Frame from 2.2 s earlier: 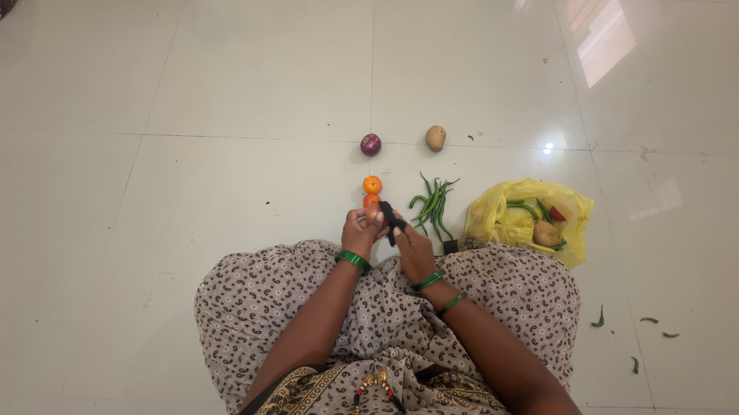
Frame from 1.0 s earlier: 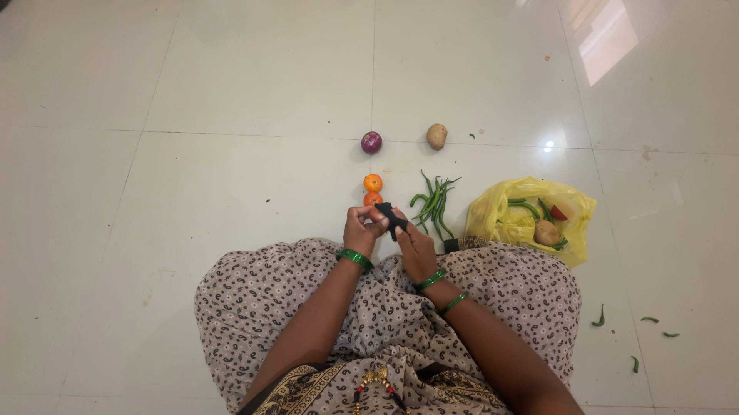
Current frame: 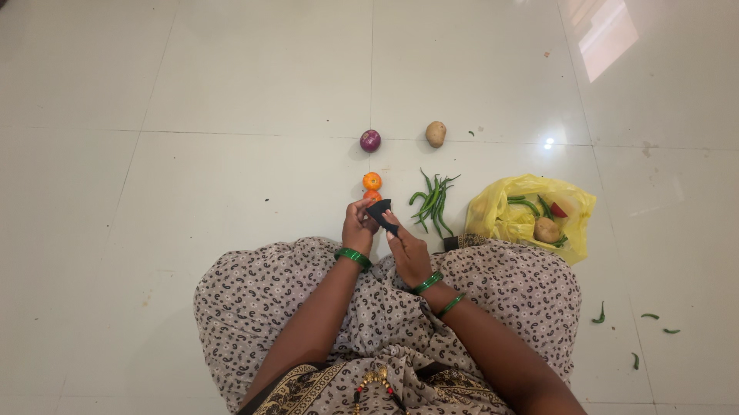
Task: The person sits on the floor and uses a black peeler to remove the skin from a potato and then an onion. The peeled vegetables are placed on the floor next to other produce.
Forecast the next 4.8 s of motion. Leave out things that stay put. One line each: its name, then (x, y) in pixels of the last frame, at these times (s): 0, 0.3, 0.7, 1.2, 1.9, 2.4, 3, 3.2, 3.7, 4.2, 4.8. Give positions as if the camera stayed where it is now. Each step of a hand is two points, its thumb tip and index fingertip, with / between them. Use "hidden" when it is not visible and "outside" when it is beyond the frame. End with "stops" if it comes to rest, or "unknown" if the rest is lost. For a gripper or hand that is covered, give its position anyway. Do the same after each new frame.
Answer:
black cloth: (382, 213) (383, 213) (401, 211) (385, 218) (396, 217) (405, 211) (382, 208) (383, 207) (403, 211) (383, 210) (383, 214)
left hand: (379, 218)/(370, 202) (379, 219)/(370, 200) (391, 226)/(390, 205) (391, 228)/(377, 200) (384, 221)/(373, 194) (393, 227)/(384, 205) (384, 220)/(384, 221) (390, 227)/(387, 219) (393, 219)/(389, 210) (392, 230)/(390, 226) (387, 229)/(388, 232)
right hand: (392, 234)/(388, 214) (392, 233)/(390, 212) (409, 219)/(402, 206) (393, 233)/(385, 222) (404, 223)/(398, 226) (416, 215)/(406, 215) (387, 239)/(378, 218) (395, 227)/(387, 207) (412, 215)/(404, 217) (397, 230)/(386, 210) (393, 234)/(383, 216)

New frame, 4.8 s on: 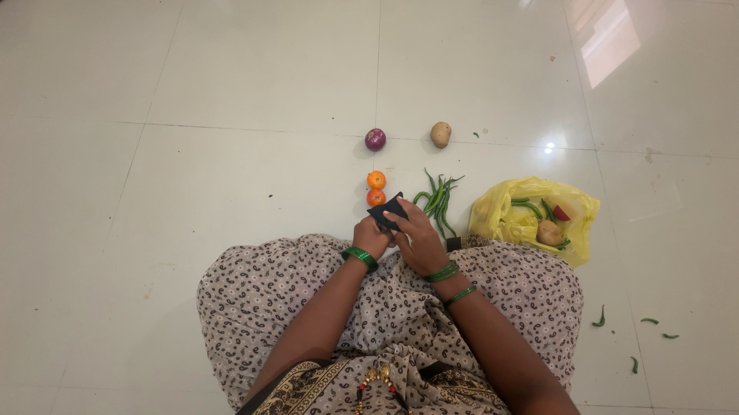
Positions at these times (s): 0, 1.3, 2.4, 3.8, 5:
black cloth: (387, 212) (392, 214) (404, 215) (395, 216) (395, 219)
left hand: (390, 227)/(391, 230) (402, 230)/(390, 212) (405, 233)/(392, 225) (403, 234)/(395, 215) (404, 235)/(391, 216)
right hand: (397, 232)/(387, 214) (400, 226)/(396, 211) (406, 223)/(412, 215) (401, 225)/(401, 213) (399, 230)/(398, 212)

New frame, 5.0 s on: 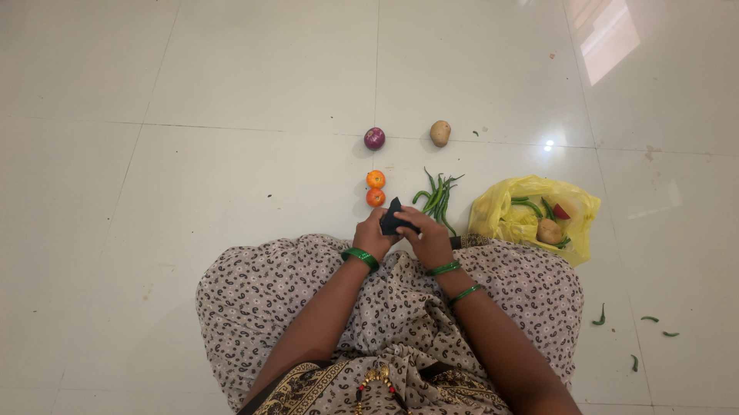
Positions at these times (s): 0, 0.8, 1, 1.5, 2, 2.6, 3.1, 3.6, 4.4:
black cloth: (394, 219) (401, 213) (403, 216) (396, 223) (396, 219) (398, 219) (397, 221) (405, 213) (404, 207)
left hand: (403, 235)/(390, 216) (399, 228)/(390, 208) (400, 226)/(391, 209) (398, 235)/(391, 215) (401, 234)/(391, 219) (401, 234)/(391, 214) (405, 236)/(394, 218) (392, 217)/(392, 210) (395, 214)/(390, 211)
right hand: (398, 231)/(397, 212) (408, 219)/(406, 207) (410, 218)/(407, 206) (394, 233)/(396, 215) (401, 228)/(403, 213) (403, 227)/(405, 211) (399, 230)/(402, 212) (406, 219)/(405, 203) (409, 214)/(407, 200)

